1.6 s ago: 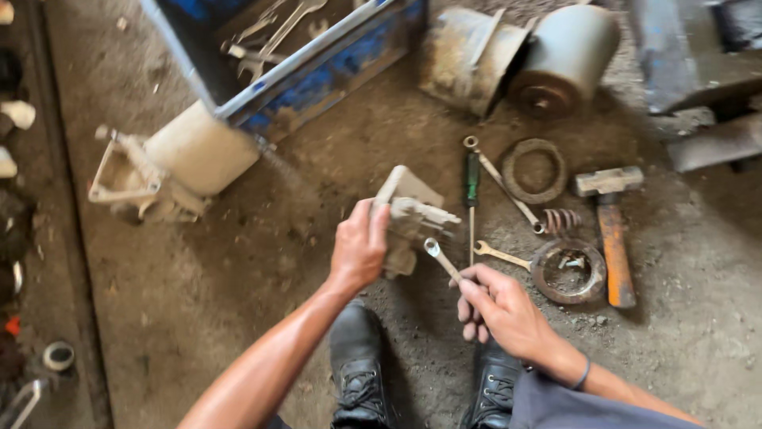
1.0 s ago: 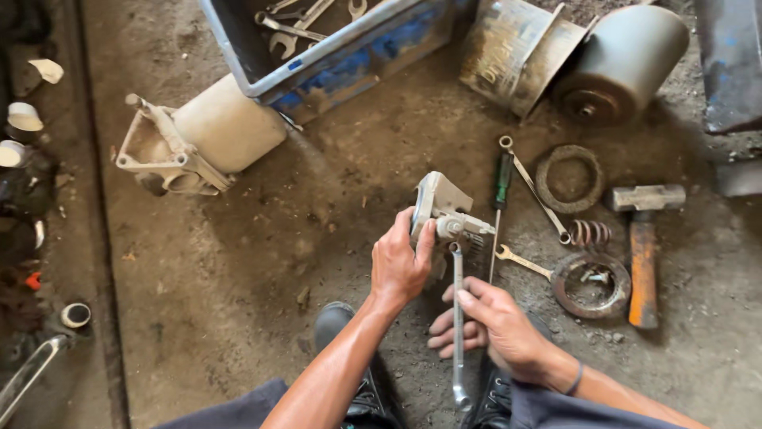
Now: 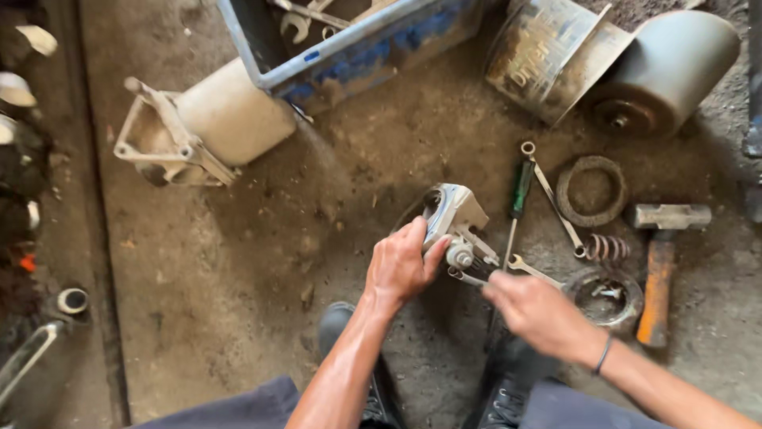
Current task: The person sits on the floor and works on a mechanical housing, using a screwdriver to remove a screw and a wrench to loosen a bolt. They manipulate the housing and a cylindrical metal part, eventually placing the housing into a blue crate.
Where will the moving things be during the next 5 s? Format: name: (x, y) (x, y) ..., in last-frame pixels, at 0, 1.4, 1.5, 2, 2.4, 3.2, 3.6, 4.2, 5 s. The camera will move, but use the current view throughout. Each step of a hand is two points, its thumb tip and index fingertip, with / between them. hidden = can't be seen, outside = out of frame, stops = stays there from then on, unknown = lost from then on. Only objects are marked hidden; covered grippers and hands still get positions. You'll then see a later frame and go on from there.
grey metal valve housing: (455, 226) (453, 235) (451, 228) (448, 227) (440, 221) (458, 210) (468, 210) stops
long double-ended ring wrench: (512, 298) (564, 221) (535, 258) (502, 275) (515, 237) (503, 327) (484, 314) (490, 305) (492, 302)
left hand: (449, 242)/(425, 240) (437, 254)/(419, 244) (438, 247)/(419, 238) (433, 247)/(414, 240) (435, 247)/(411, 239) (469, 231)/(457, 226) (470, 223)/(459, 220) (472, 206)/(454, 215) (468, 202)/(456, 204)
right hand: (488, 294)/(501, 297) (531, 227)/(536, 225) (511, 250)/(505, 254) (475, 262)/(471, 269) (482, 249)/(477, 244) (504, 305)/(486, 314) (483, 284)/(465, 296) (477, 283)/(469, 301) (485, 284)/(474, 291)

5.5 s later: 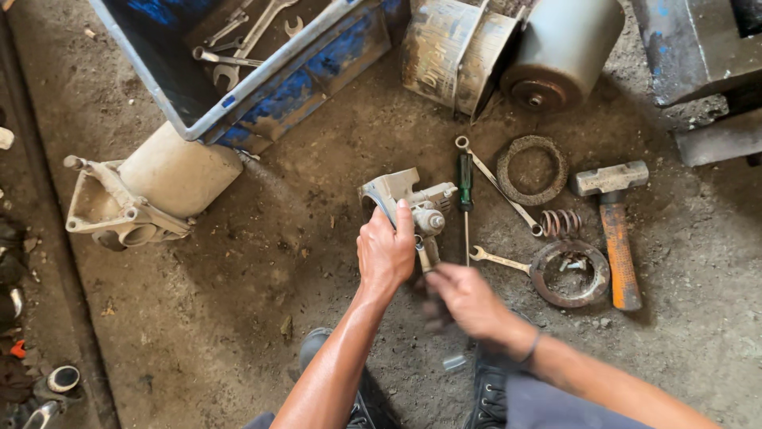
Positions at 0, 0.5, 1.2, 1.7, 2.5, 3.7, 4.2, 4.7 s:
long double-ended ring wrench: (437, 303) (474, 284) (437, 299) (453, 316) (439, 334) (471, 277) (491, 264) (438, 296)
right hand: (431, 274)/(422, 286) (450, 263)/(451, 275) (429, 265)/(420, 281) (434, 314)/(447, 308) (441, 251)/(443, 240) (462, 263)/(456, 257) (483, 253)/(474, 256) (444, 265)/(434, 263)

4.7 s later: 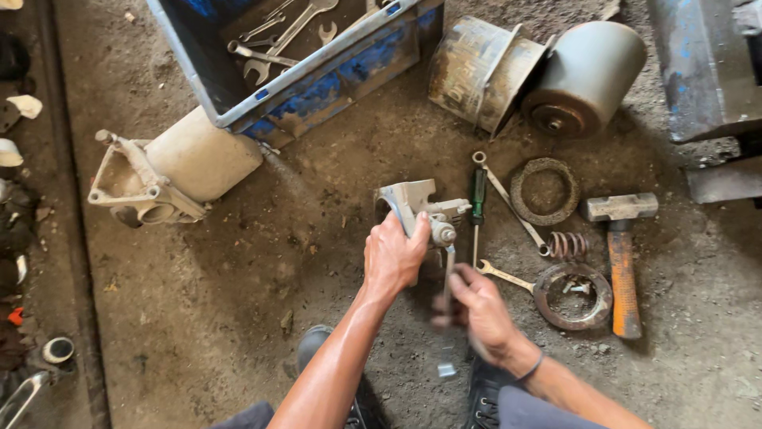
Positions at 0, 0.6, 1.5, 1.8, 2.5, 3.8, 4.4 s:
long double-ended ring wrench: (448, 307) (503, 284) (516, 243) (490, 181) (440, 162) (487, 181) (273, 338)
left hand: (425, 216)/(413, 215) (424, 218)/(412, 219) (422, 220)/(408, 224) (421, 220)/(405, 226) (426, 221)/(410, 223) (421, 221)/(411, 220) (425, 223)/(405, 231)
right hand: (454, 278)/(444, 275) (494, 260)/(482, 271) (531, 246)/(526, 250) (513, 133)/(512, 145) (461, 233)/(429, 189) (501, 246)/(474, 217) (461, 285)/(446, 259)

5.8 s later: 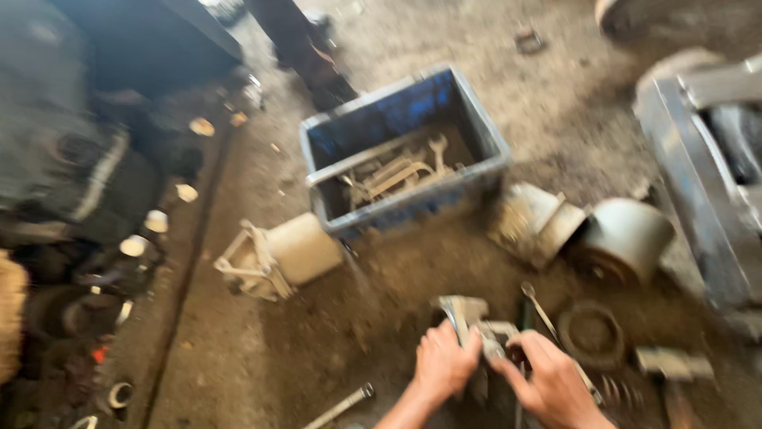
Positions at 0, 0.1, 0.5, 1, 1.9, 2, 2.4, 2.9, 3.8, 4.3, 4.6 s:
grey metal valve housing: (469, 327) (470, 328) (471, 331) (470, 332) (455, 345) (455, 345) (455, 345) (455, 345) (455, 345) (470, 337) (474, 337)
long double-ended ring wrench: (333, 412) (333, 412) (333, 412) (333, 412) (333, 412) (333, 412) (351, 382) (532, 388) outside outside (531, 410)
left hand: (476, 329)/(459, 328) (479, 331)/(458, 330) (482, 333)/(467, 332) (482, 334)/(467, 332) (371, 312)/(357, 322) (350, 343)/(333, 341) (357, 365)/(347, 357) (446, 293)/(454, 321) (566, 416)/(560, 421) (488, 323)/(456, 290) (486, 320)/(465, 296)
right hand: (499, 361)/(512, 346) (495, 354)/(512, 355) (517, 375)/(505, 358) (500, 364)/(515, 367) (508, 415)/(510, 398) (504, 418)/(505, 402) outside/(484, 424) outside/(486, 424) outside/(560, 420) (508, 392)/(492, 398) (505, 385)/(487, 384)

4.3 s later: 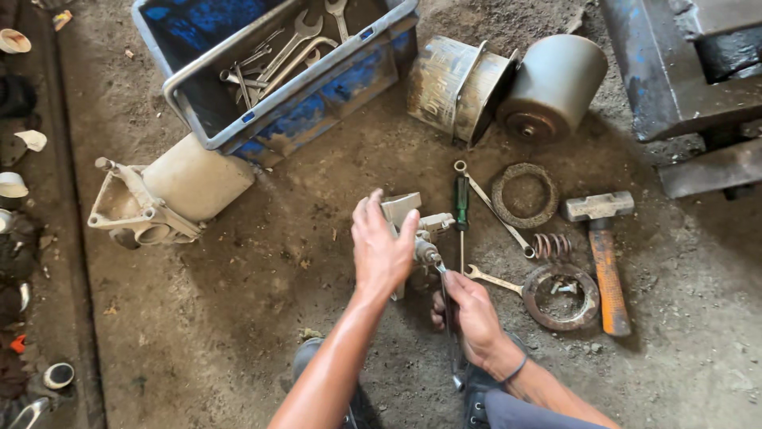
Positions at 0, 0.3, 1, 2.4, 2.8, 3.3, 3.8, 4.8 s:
grey metal valve housing: (407, 231) (413, 230) (407, 236) (400, 242) (402, 237) (411, 234) (410, 233) (413, 256)
long double-ended ring wrench: (449, 325) (432, 316) (500, 258) (453, 182) (434, 228) (429, 198) (403, 179) (363, 208)
left hand: (413, 214)/(374, 188) (414, 211)/(388, 191) (404, 216)/(383, 197) (443, 272)/(376, 243) (443, 267)/(385, 245) (423, 270)/(398, 242) (423, 272)/(397, 245) (419, 272)/(401, 253)
right hand: (448, 273)/(435, 283) (443, 268)/(426, 272) (454, 235)/(451, 238) (434, 247)/(428, 237) (412, 243)/(418, 232) (421, 246)/(428, 233) (425, 247)/(411, 233) (410, 242)/(408, 239)

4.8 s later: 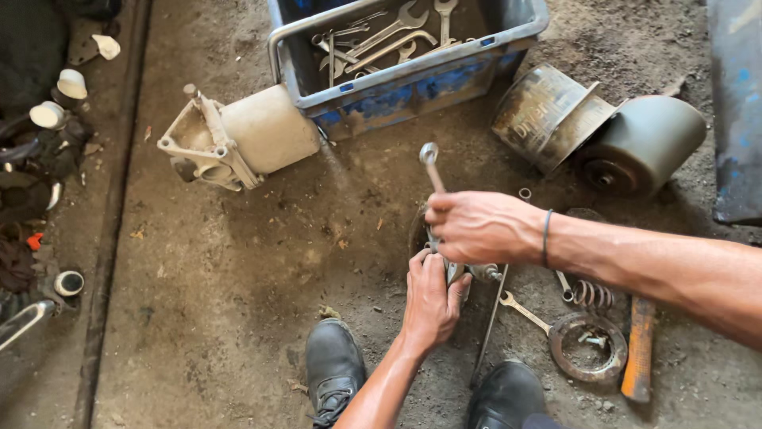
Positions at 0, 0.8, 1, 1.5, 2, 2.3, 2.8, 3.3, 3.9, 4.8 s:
grey metal valve housing: (450, 261) (447, 249) (444, 249) (452, 243) (451, 266) (450, 254) (452, 243) (455, 246) (452, 244) (449, 243)
long double-ended ring wrench: (445, 203) (466, 198) (466, 201) (537, 243) (441, 206) (448, 198) (583, 282) (531, 353) stops
right hand: (469, 248)/(468, 244) (472, 250)/(469, 240) (475, 260)/(467, 248) (490, 256)/(495, 250) (479, 247)/(481, 241) (477, 248)/(471, 241) (548, 270)/(553, 267) (494, 265)/(497, 254) (493, 268)/(488, 250) (489, 262)/(484, 248)

